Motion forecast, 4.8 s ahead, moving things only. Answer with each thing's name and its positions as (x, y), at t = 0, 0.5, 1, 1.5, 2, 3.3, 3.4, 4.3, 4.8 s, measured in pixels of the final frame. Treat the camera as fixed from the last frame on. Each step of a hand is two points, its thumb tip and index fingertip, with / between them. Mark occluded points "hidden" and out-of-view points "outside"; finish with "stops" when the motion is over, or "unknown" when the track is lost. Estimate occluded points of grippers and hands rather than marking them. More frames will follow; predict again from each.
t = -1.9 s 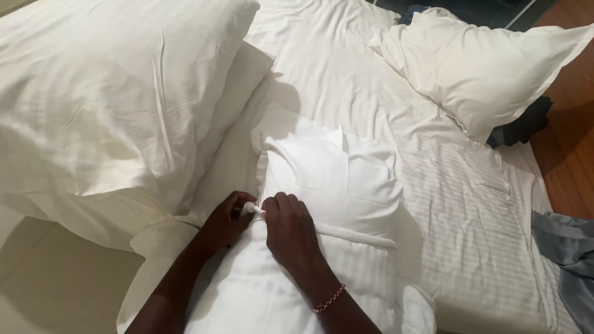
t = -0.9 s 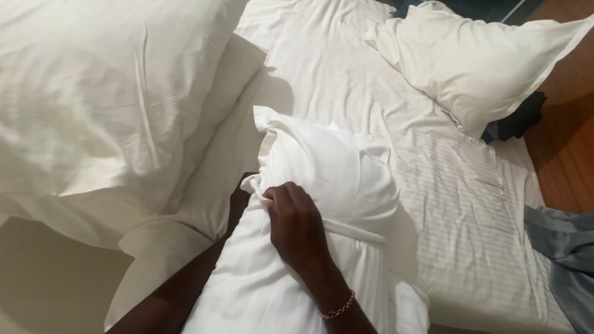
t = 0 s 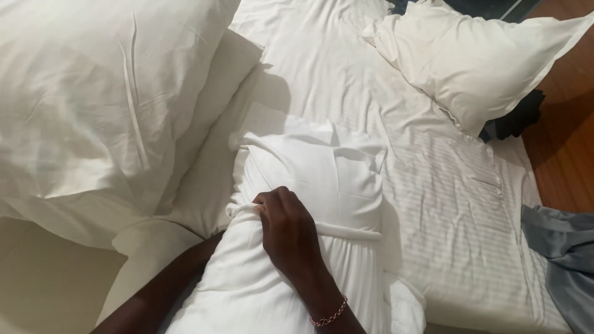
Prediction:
white pillowcase: (314, 181) (311, 183) (313, 187) (344, 193) (339, 190) (335, 184) stops
white striped pillow: (288, 269) (286, 272) (287, 276) (310, 282) (310, 278) (308, 269) stops
left hand: (235, 203)/(236, 198) (225, 215)/(226, 199) (233, 228)/(232, 210) (271, 218)/(272, 206) (260, 219)/(258, 207) (257, 216)/(249, 208) stops
right hand: (256, 207)/(260, 207) (251, 213)/(254, 212) (249, 219)/(253, 217) (278, 220)/(283, 217) (270, 222)/(276, 216) (266, 219)/(272, 212) (269, 218)/(272, 213) (264, 229)/(288, 236) (267, 225)/(287, 231)

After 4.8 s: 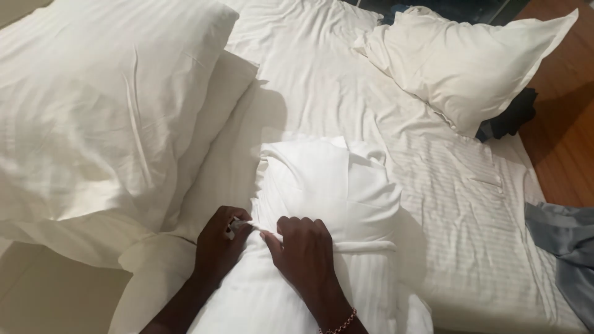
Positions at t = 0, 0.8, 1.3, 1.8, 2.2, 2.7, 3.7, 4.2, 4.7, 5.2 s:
left hand: (250, 226)/(244, 217) (247, 239)/(246, 228) (256, 250)/(249, 240) (263, 250)/(259, 237) (261, 244)/(258, 236) (262, 250)/(259, 237) (271, 255)/(263, 243) (307, 255)/(298, 232) (349, 279)/(345, 280) (345, 249)/(330, 264)
right hand: (263, 234)/(284, 240) (274, 250)/(280, 242) (279, 249)/(281, 245) (285, 243)/(285, 241) (284, 247)/(285, 243) (286, 244)/(287, 243) (359, 261)/(385, 257) (384, 249)/(387, 248) (386, 240)/(388, 240) (394, 263)/(398, 254)

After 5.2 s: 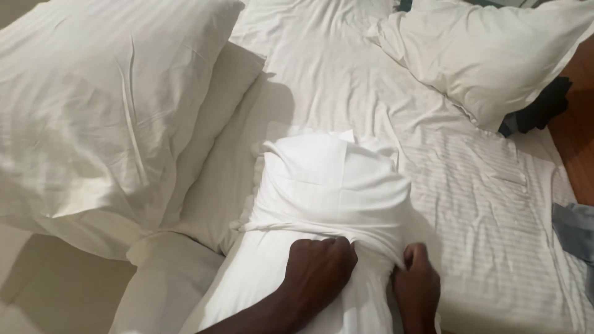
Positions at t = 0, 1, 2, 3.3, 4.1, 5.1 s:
white pillowcase: (332, 190) (322, 182) (324, 192) stops
left hand: (352, 249)/(336, 264) (348, 242)/(327, 253) (234, 243)/(229, 234) (241, 229)/(235, 219) (244, 215)/(247, 226) (239, 232)/(240, 223)
right hand: (405, 264)/(409, 255) (391, 288)/(396, 276) (402, 280)/(402, 276) (367, 266)/(381, 258) (269, 245)/(269, 241) (281, 249)/(290, 242)

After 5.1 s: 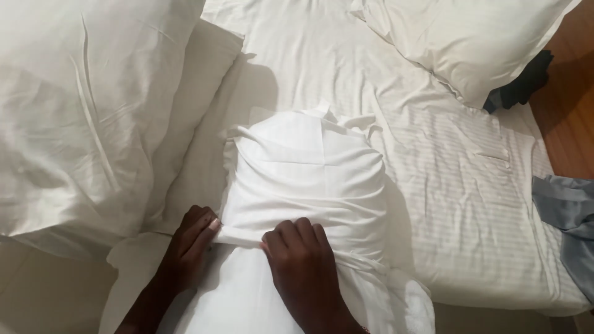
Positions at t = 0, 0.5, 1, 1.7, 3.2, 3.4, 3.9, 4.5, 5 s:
white striped pillow: (292, 274) (289, 277) (292, 281) (290, 293) (295, 292) (295, 292) (289, 290) stops
left hand: (217, 234)/(218, 224) (209, 222)/(209, 233) (250, 251)/(249, 241) (262, 240)/(258, 236) (313, 257)/(310, 257) (318, 259)/(312, 257) (335, 259)/(333, 255) (347, 255)/(344, 246) (341, 255)/(345, 248)
right hand: (261, 252)/(271, 244) (267, 250)/(271, 250) (271, 244)/(273, 247) (302, 253)/(303, 256) (350, 268)/(352, 260) (359, 260)/(358, 257) (353, 252)/(348, 251) (373, 251)/(368, 245) (369, 260)/(367, 248)

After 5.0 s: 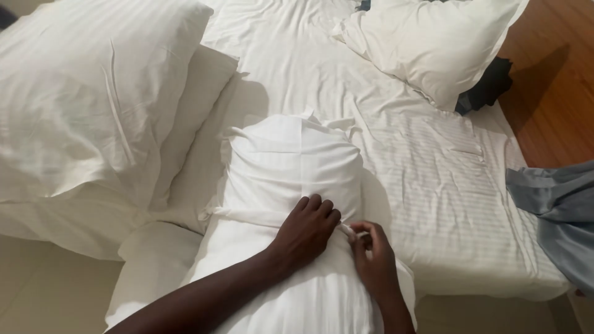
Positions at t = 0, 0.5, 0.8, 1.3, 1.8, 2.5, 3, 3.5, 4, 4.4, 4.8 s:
left hand: (326, 228)/(330, 222) (335, 225)/(337, 217) (334, 225)/(335, 221) (340, 224)/(335, 215) (346, 221)/(342, 214) (357, 227)/(362, 213) (345, 230)/(340, 226) (346, 224)/(345, 219) (336, 224)/(338, 221) (345, 222)/(334, 226) (336, 229)/(325, 225)
right hand: (353, 235)/(351, 225) (358, 225)/(353, 225) (353, 220)/(340, 223) (353, 224)/(352, 224) (355, 220)/(343, 221) (362, 227)/(359, 214) (362, 237)/(352, 226) (358, 238)/(354, 235) (356, 234)/(367, 221) (360, 234)/(359, 228) (366, 239)/(356, 231)

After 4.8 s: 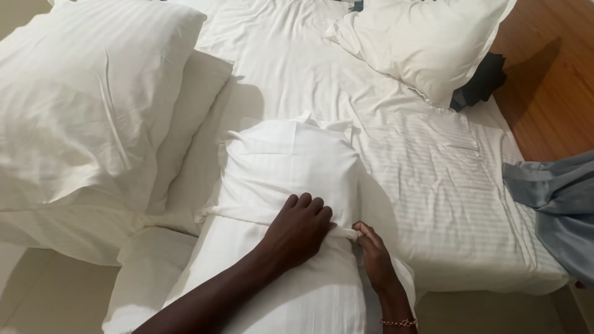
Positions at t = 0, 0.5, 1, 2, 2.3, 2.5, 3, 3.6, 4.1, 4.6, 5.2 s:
left hand: (331, 228)/(319, 224) (324, 234)/(316, 237) (285, 229)/(286, 222) (239, 223)/(240, 219) (246, 224)/(246, 228) (240, 228)/(237, 230) (222, 222)/(220, 214) (226, 207)/(229, 215) (216, 227)/(218, 209) (225, 215)/(232, 204) (214, 233)/(219, 227)
right hand: (363, 238)/(353, 229) (332, 244)/(331, 230) (340, 227)/(335, 235) (302, 229)/(303, 234) (272, 241)/(276, 233) (270, 230)/(274, 235) (270, 229)/(275, 235) (235, 224)/(240, 214) (237, 206)/(242, 211) (244, 196)/(246, 203) (235, 207)/(240, 213)

